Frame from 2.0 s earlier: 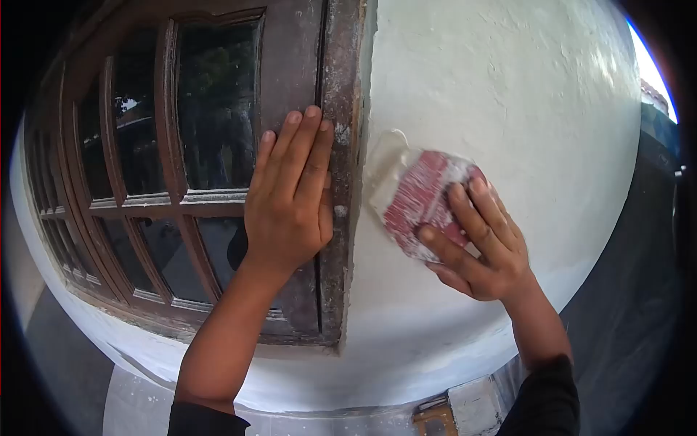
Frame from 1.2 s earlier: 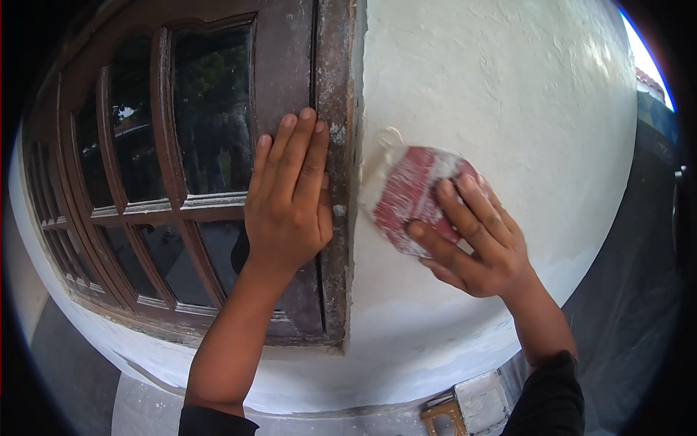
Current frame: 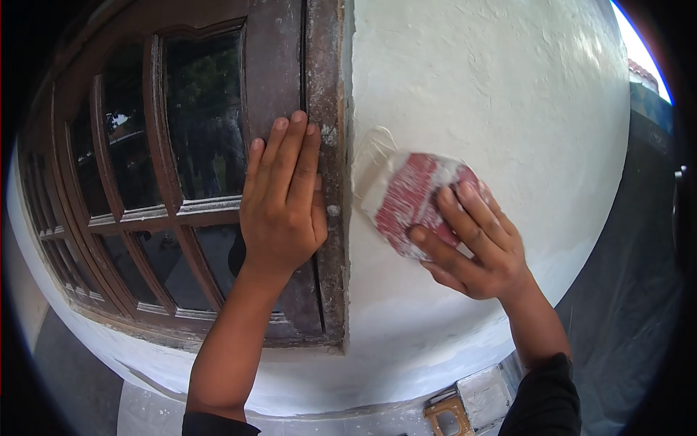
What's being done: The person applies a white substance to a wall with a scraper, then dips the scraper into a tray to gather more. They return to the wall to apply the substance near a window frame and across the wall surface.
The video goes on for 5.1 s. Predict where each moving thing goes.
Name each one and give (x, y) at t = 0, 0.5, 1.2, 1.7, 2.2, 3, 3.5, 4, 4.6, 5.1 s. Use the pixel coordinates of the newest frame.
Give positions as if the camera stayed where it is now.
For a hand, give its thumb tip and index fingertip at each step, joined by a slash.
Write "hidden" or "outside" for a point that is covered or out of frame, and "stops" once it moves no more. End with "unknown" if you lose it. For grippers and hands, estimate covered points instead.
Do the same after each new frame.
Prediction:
red hexagonal plastic scraper: (423, 205) (409, 201) (409, 201) (424, 216) (433, 219) (440, 198) (429, 206) (415, 205) (401, 221) (416, 254)
right hand: (426, 253)/(413, 232) (415, 245)/(401, 224) (417, 250)/(404, 224) (426, 260)/(415, 235) (429, 270)/(423, 242) (428, 250)/(426, 218) (420, 257)/(414, 225) (413, 256)/(407, 232) (407, 266)/(396, 246) (416, 291)/(410, 275)

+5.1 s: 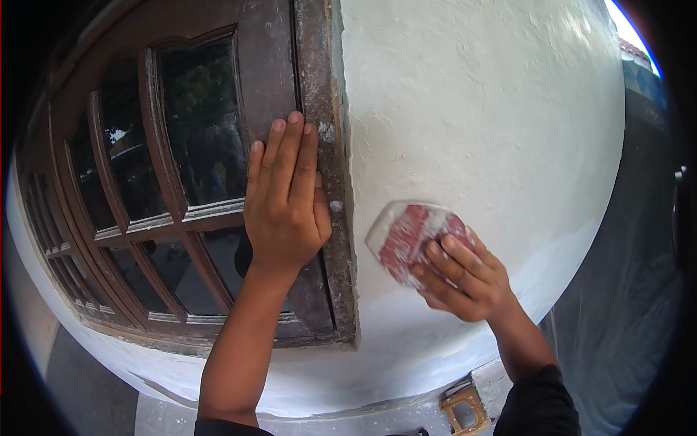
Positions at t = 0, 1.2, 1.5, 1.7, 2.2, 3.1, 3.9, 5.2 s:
red hexagonal plastic scraper: (420, 244) (426, 210) (437, 212) (422, 204) (460, 187) (414, 142) (469, 177) (409, 222)
right hand: (423, 281)/(416, 265) (455, 212)/(459, 192) (465, 212)/(468, 193) (461, 208)/(466, 189) (487, 186)/(489, 170) (462, 143)/(463, 129) (495, 177)/(495, 164) (410, 266)/(400, 249)

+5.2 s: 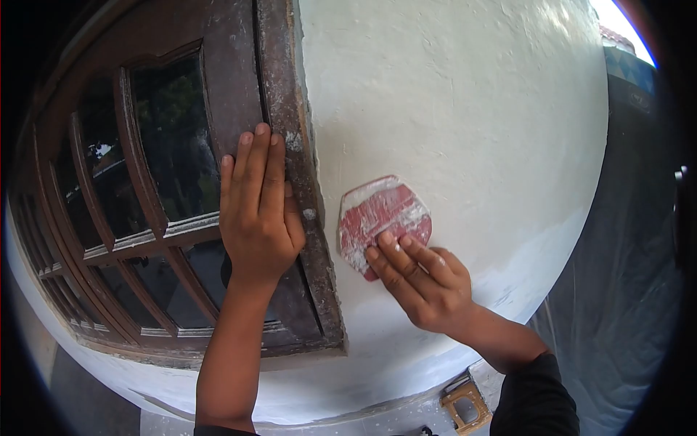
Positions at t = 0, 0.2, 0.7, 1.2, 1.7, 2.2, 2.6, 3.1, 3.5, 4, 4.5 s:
red hexagonal plastic scraper: (383, 226) (388, 263) (390, 278) (413, 221) (403, 213) (432, 199) (434, 185) (395, 165) (406, 185) (448, 192) (390, 180)
right hand: (388, 270)/(375, 253) (394, 296)/(383, 286) (399, 296)/(395, 285) (438, 230)/(438, 209) (440, 220)/(439, 207) (452, 209)/(450, 198) (455, 196)/(453, 183) (439, 174)/(437, 160) (446, 192)/(444, 182) (470, 201)/(465, 192) (436, 190)/(433, 175)

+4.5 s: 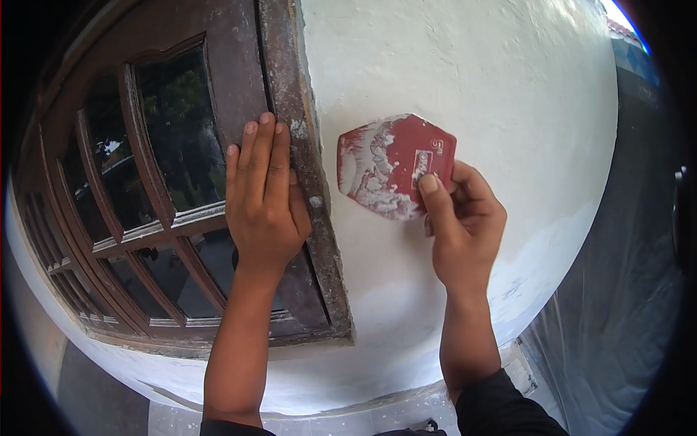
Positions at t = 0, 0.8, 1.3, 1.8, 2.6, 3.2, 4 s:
red hexagonal plastic scraper: (395, 167) (450, 193) (422, 220) (478, 211) (508, 242) (522, 340) (494, 389)
right hand: (441, 176)/(439, 162) (467, 204)/(467, 193) (464, 224)/(461, 212) (493, 218)/(489, 210) (522, 253)/(520, 249) (529, 340)/(527, 340) (499, 388)/(499, 388)

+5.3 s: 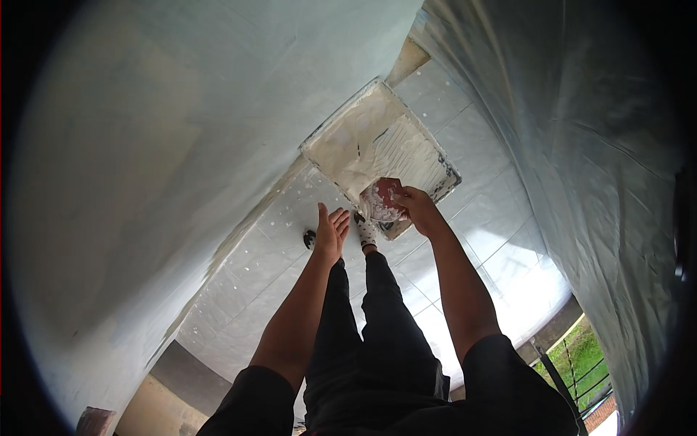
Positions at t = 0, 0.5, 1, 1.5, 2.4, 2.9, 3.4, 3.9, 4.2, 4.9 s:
red hexagonal plastic scraper: (382, 201) (402, 236) (278, 416) hidden hidden hidden hidden hidden hidden hidden
left hand: (317, 203)/(342, 209) (283, 253)/(317, 246) (167, 374)/(190, 330) unknown
right hand: (394, 197)/(391, 197) (428, 249)/(404, 211) outside/(245, 385) unknown

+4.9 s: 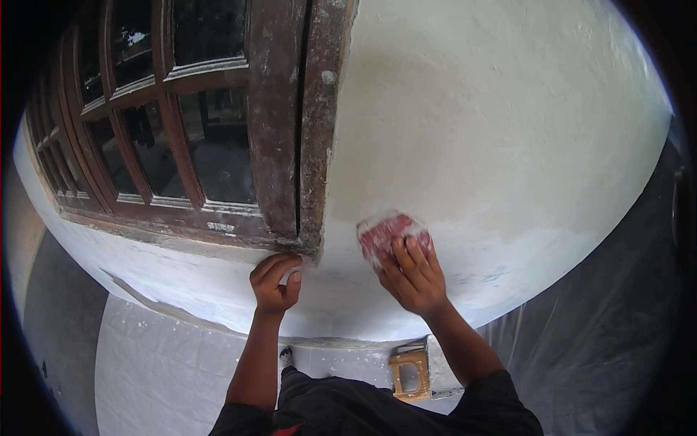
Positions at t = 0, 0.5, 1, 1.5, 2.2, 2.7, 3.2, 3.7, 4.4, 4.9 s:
red hexagonal plastic scraper: (393, 241) (384, 256) (383, 225) (386, 249) (410, 260) (394, 255) (380, 229) (379, 257) (414, 261) (333, 258)
left hand: (300, 270)/(297, 261) (299, 269)/(297, 260) (300, 271)/(298, 262) (299, 270)/(298, 262) (302, 270)/(297, 260) (303, 273)/(283, 275) (298, 271)/(281, 272) (296, 268)/(280, 270) (292, 267)/(275, 270) (279, 258)/(270, 269)
right hand: (382, 271)/(382, 257) (374, 282)/(374, 267) (377, 263)/(373, 249) (381, 274)/(377, 262) (427, 282)/(428, 270) (410, 269)/(406, 263) (395, 255)/(391, 255) (390, 271)/(383, 271) (385, 277)/(413, 266) (323, 282)/(346, 259)

